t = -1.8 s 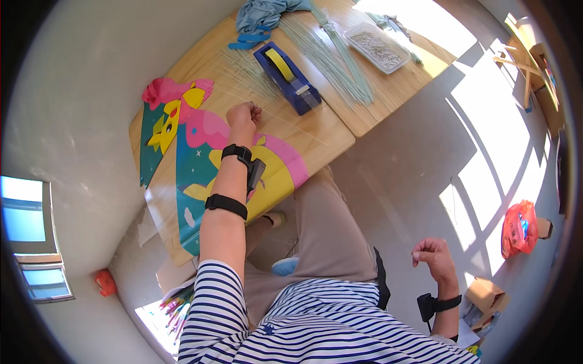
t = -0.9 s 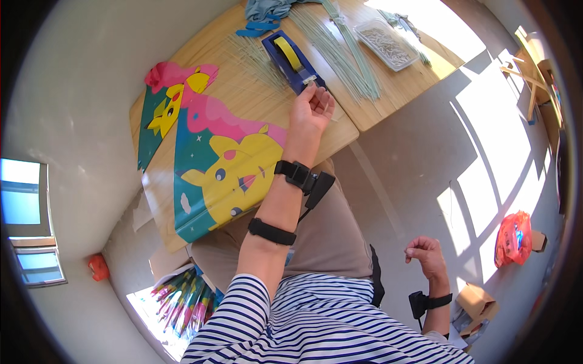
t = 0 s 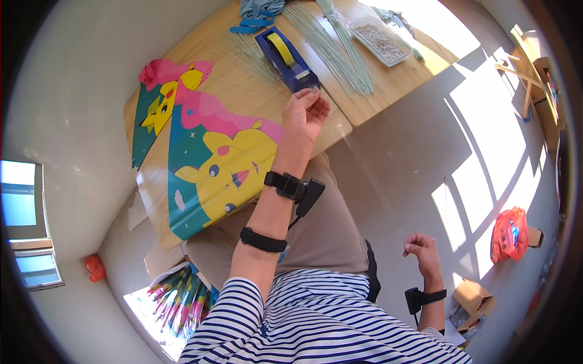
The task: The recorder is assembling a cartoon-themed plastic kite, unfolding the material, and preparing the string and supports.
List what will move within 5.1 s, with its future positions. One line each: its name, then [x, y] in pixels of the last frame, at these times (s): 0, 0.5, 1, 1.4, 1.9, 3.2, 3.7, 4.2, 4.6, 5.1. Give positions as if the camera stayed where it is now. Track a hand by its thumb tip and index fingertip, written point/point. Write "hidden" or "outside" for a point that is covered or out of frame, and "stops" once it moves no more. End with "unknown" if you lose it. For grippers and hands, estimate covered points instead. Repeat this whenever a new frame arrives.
long strip of clear tape: [369, 175] [301, 198] [211, 224] [197, 210] [207, 199] [219, 191] [231, 185] [231, 185] [220, 192] [210, 197]
left hand: [314, 91]/[309, 89] [187, 171]/[182, 165] [143, 250]/[139, 246] [150, 244]/[148, 243] [163, 230]/[158, 227] [174, 224]/[167, 221] [172, 225]/[169, 224] [175, 225]/[175, 226] [177, 224]/[175, 223] [181, 228]/[179, 226]
right hand: [406, 246]/[406, 245] [396, 228]/[397, 226] [326, 180]/[323, 175] [287, 157]/[288, 156] [277, 146]/[274, 141] [283, 141]/[280, 138] unknown

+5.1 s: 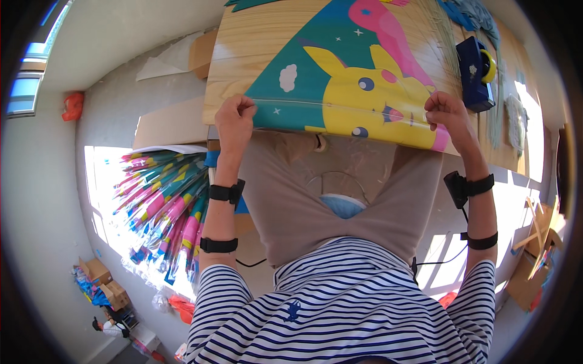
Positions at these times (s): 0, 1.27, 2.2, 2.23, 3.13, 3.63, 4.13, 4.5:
left hand: [253, 110]/[251, 106] [261, 121]/[250, 101] [260, 121]/[248, 102] [260, 121]/[248, 102] [264, 121]/[250, 103] [304, 136]/[283, 102] [276, 132]/[252, 100] [257, 124]/[230, 101]
right hand: [430, 115]/[429, 110] [428, 122]/[430, 118] [425, 120]/[426, 118] [425, 119]/[426, 118] [338, 146]/[349, 107] [343, 149]/[349, 108] stops

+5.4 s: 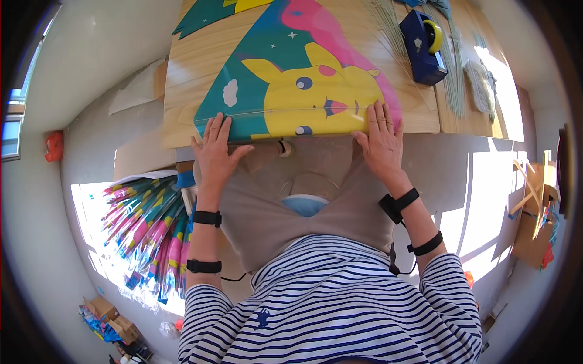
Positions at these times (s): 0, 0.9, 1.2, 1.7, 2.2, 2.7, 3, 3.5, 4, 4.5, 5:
Pikachu plastic kite sheet: [296, 82] [296, 82] [296, 82] [294, 84] [276, 82] [270, 82] [268, 84] [261, 86] [261, 85] [255, 86] [256, 87]
long strip of clear tape: [291, 108] [281, 111] [282, 112] [280, 110] hidden hidden hidden hidden hidden hidden hidden
left hand: [249, 146]/[227, 120] [263, 112]/[262, 111] [235, 114]/[234, 115] [203, 131]/[198, 130] [217, 138]/[215, 143] [214, 130]/[215, 134] [215, 127]/[213, 131] [203, 134]/[201, 133] [194, 122]/[194, 121] stops
right hand: [359, 132]/[374, 107] [298, 108]/[297, 108] [343, 109]/[343, 106] [395, 103]/[397, 100] [218, 105]/[211, 98] [208, 110]/[206, 106] [206, 109]/[206, 106] [207, 117]/[206, 110] [203, 117]/[203, 110] [195, 115]/[189, 112] [196, 115]/[194, 113]

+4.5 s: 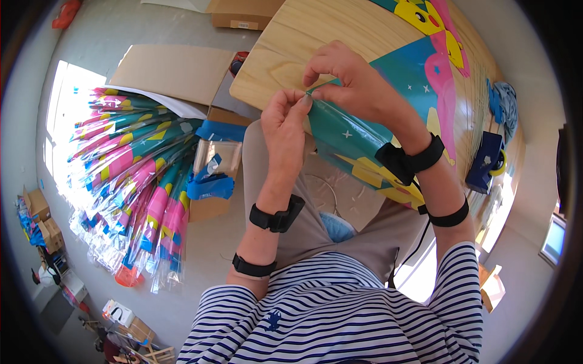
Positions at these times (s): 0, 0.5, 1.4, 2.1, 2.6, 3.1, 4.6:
Pikachu plastic kite sheet: [399, 120] [398, 120] [400, 128] [381, 114] [379, 113] [377, 112] [401, 127]
left hand: [307, 97]/[308, 98] [309, 98]/[310, 99] [292, 93]/[290, 92] [275, 78]/[273, 78] [277, 77]/[275, 77] [276, 75]/[272, 75] [300, 90]/[297, 84]
right hand: [319, 93]/[315, 84] [318, 92]/[317, 88] [487, 173]/[488, 173] [487, 180]/[483, 181] [480, 186]/[477, 186] [475, 191]/[472, 189] [479, 136]/[480, 136]

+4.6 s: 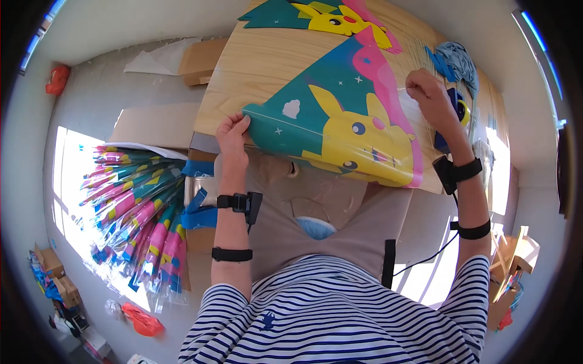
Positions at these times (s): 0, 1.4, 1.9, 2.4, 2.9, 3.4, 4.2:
Pikachu plastic kite sheet: [346, 120] [319, 124] [311, 126] [310, 126] [317, 122] [315, 106] [316, 106]
left hand: [248, 116]/[246, 112] [264, 117]/[261, 112] [262, 117]/[259, 113] [264, 117]/[260, 111] [262, 117]/[260, 112] [252, 119]/[256, 111] [240, 112]/[250, 113]
right hand: [410, 90]/[411, 90] [252, 95]/[252, 98] [252, 107]/[254, 110] [251, 105]/[250, 108] [244, 89]/[248, 85] [256, 105]/[258, 107] [255, 110]/[257, 113]

